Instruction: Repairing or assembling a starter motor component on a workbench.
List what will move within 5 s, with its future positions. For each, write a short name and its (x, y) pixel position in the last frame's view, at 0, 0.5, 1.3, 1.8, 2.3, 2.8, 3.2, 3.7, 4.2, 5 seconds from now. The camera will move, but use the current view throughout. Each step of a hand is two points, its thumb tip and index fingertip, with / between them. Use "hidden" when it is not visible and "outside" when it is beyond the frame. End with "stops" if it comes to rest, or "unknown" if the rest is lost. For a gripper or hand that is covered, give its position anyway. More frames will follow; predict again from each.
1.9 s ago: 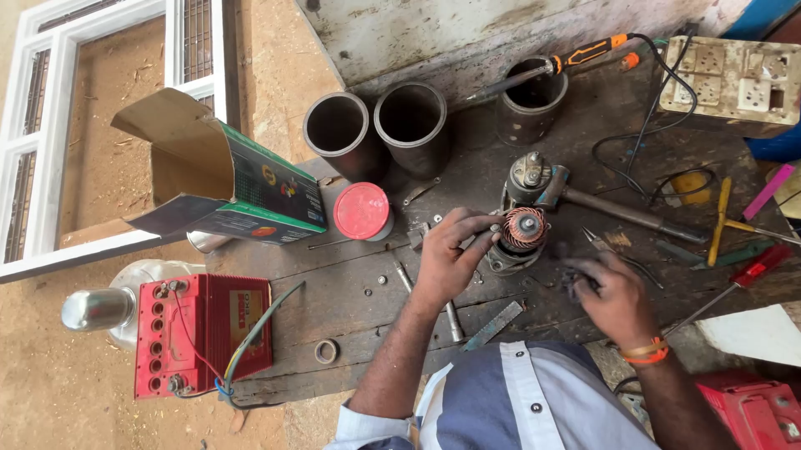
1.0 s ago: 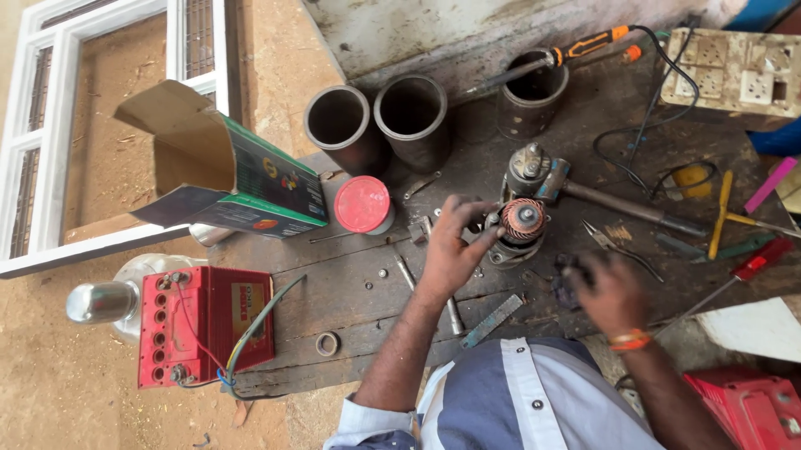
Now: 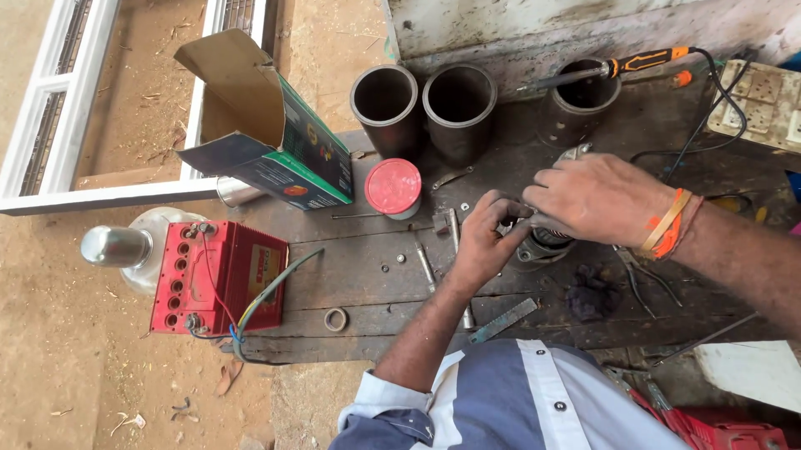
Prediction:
right hand: (540, 223)/(545, 199) (579, 209)/(577, 179) (543, 223)/(541, 194) (543, 231)/(533, 199) (536, 230)/(536, 196) (533, 225)/(541, 200) (537, 216)/(542, 206) (539, 214)/(539, 203) (539, 221)/(542, 207) (585, 287)/(582, 291)

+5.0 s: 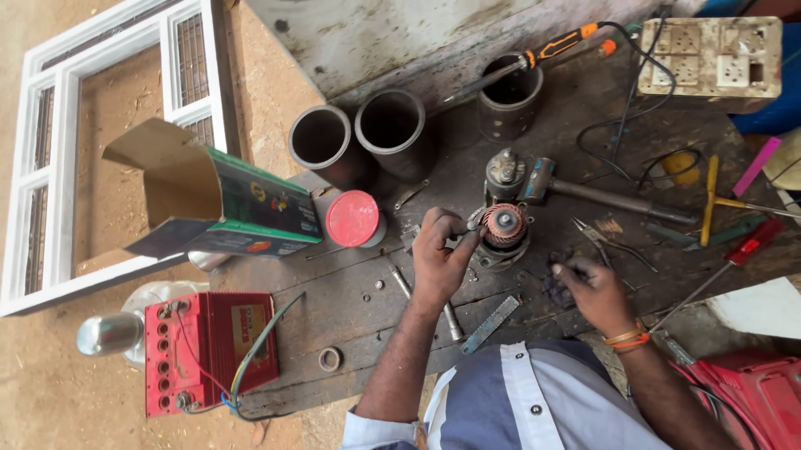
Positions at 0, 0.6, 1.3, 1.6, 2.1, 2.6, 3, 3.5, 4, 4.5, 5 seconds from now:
dark purple rag: (559, 283) (555, 276) (547, 278) (546, 280) (544, 283) (541, 285) stops
small metal bushing: hidden hidden (450, 231) (456, 230) (453, 233) (445, 234) (437, 238) (434, 240) (441, 234) stops
left hand: (481, 233)/(466, 230) (486, 231)/(467, 228) (464, 237)/(451, 237) (468, 239)/(467, 226) (466, 240)/(464, 220) (462, 239)/(450, 228) (456, 239)/(442, 243) (451, 235)/(444, 239) (458, 230)/(453, 229) (451, 234)/(445, 234) (452, 230)/(441, 238)
right hand: (557, 269)/(557, 273) (552, 273)/(552, 274) (551, 276)/(548, 276) (545, 284)/(546, 279) (547, 283)/(550, 282) (546, 288)/(546, 286) (546, 291)/(544, 289) stops

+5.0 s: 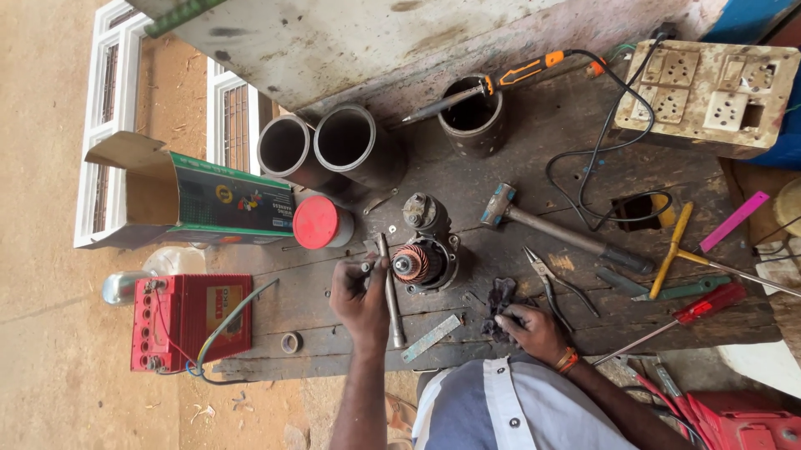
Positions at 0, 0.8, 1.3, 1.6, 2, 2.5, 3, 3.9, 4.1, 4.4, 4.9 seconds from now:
dark purple rag: (499, 307) (504, 306) (518, 298) (522, 292) (430, 315) (413, 321) (392, 324) (404, 322) (426, 336) (437, 324) (418, 328)
long thin bolt: hidden hidden (347, 278) (325, 290) (374, 304) (355, 309) (363, 314) (377, 312) (371, 319) (357, 322) (334, 324)
left hand: (382, 264)/(370, 272) (388, 259)/(372, 264) (313, 262)/(314, 270) (298, 278)/(301, 285) (351, 287)/(352, 294) (346, 301)/(352, 285) (353, 304)/(361, 309) (367, 303)/(381, 299) (364, 314)/(377, 296) (344, 315)/(358, 298) (324, 327)/(332, 299)
right hand: (499, 320)/(501, 319) (503, 315)/(504, 313) (513, 301)/(521, 300) (507, 309)/(525, 299) (445, 339)/(442, 325) (415, 303)/(416, 297) (389, 323)/(398, 311) (405, 310)/(415, 308) (419, 301)/(415, 312) (440, 302)/(432, 306) (416, 299)/(409, 305)

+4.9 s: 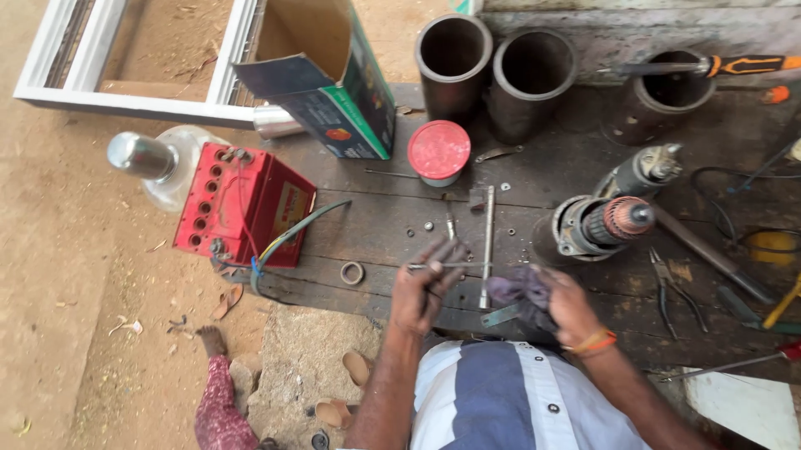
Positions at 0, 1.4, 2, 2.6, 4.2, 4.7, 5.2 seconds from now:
dark purple rag: (523, 297) (598, 324) (545, 291) (539, 290) (619, 297) stops
long thin bolt: (451, 265) (412, 228) stops
long thin bolt: (392, 174) hidden (499, 287) hidden hidden hidden hidden
left hand: (440, 265)/(444, 238) (397, 178)/(397, 175) (479, 295)/(486, 279) (507, 310)/(519, 300) outside/(740, 445) (699, 307)/(693, 297) unknown
right hand: (535, 267)/(515, 272) (626, 316)/(610, 307) (550, 310)/(552, 270) (541, 296)/(535, 278) (614, 300)/(632, 298) stops

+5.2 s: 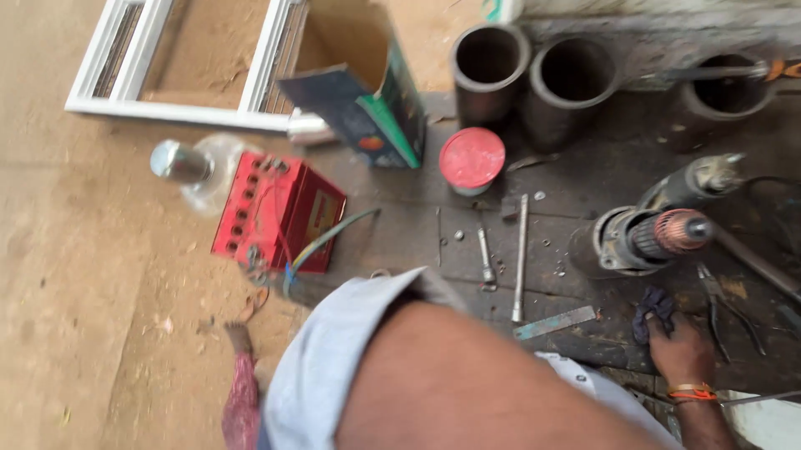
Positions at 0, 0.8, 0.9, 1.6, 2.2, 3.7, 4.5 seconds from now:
dark purple rag: (652, 314) (714, 318) (701, 337) (681, 310) (658, 293) stops
long thin bolt: hidden hidden hidden (506, 318) (576, 327) hidden (525, 270)
right hand: (648, 317)/(666, 318) (715, 323)/(728, 319) (704, 335)/(721, 319) (676, 315)/(712, 306) (591, 328)/(591, 327) (718, 268)/(724, 273) (631, 309)/(641, 314)

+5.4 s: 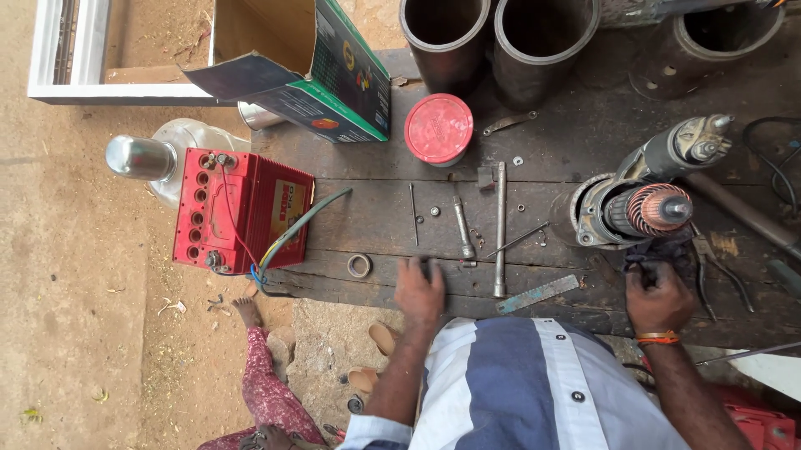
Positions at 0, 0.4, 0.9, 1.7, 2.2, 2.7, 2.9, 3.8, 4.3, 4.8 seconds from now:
small metal bushing: (467, 264) (468, 268) (468, 272) hidden hidden hidden hidden (522, 229) (502, 237) (519, 251)
left hand: (438, 263)/(425, 260) (475, 266)/(456, 261) (468, 278)/(458, 268) (482, 216)/(477, 202) (446, 261)/(440, 249) (439, 277)/(431, 266) (445, 271)/(437, 259) (512, 229)/(518, 219) (492, 242)/(507, 238) (518, 260)/(518, 248)

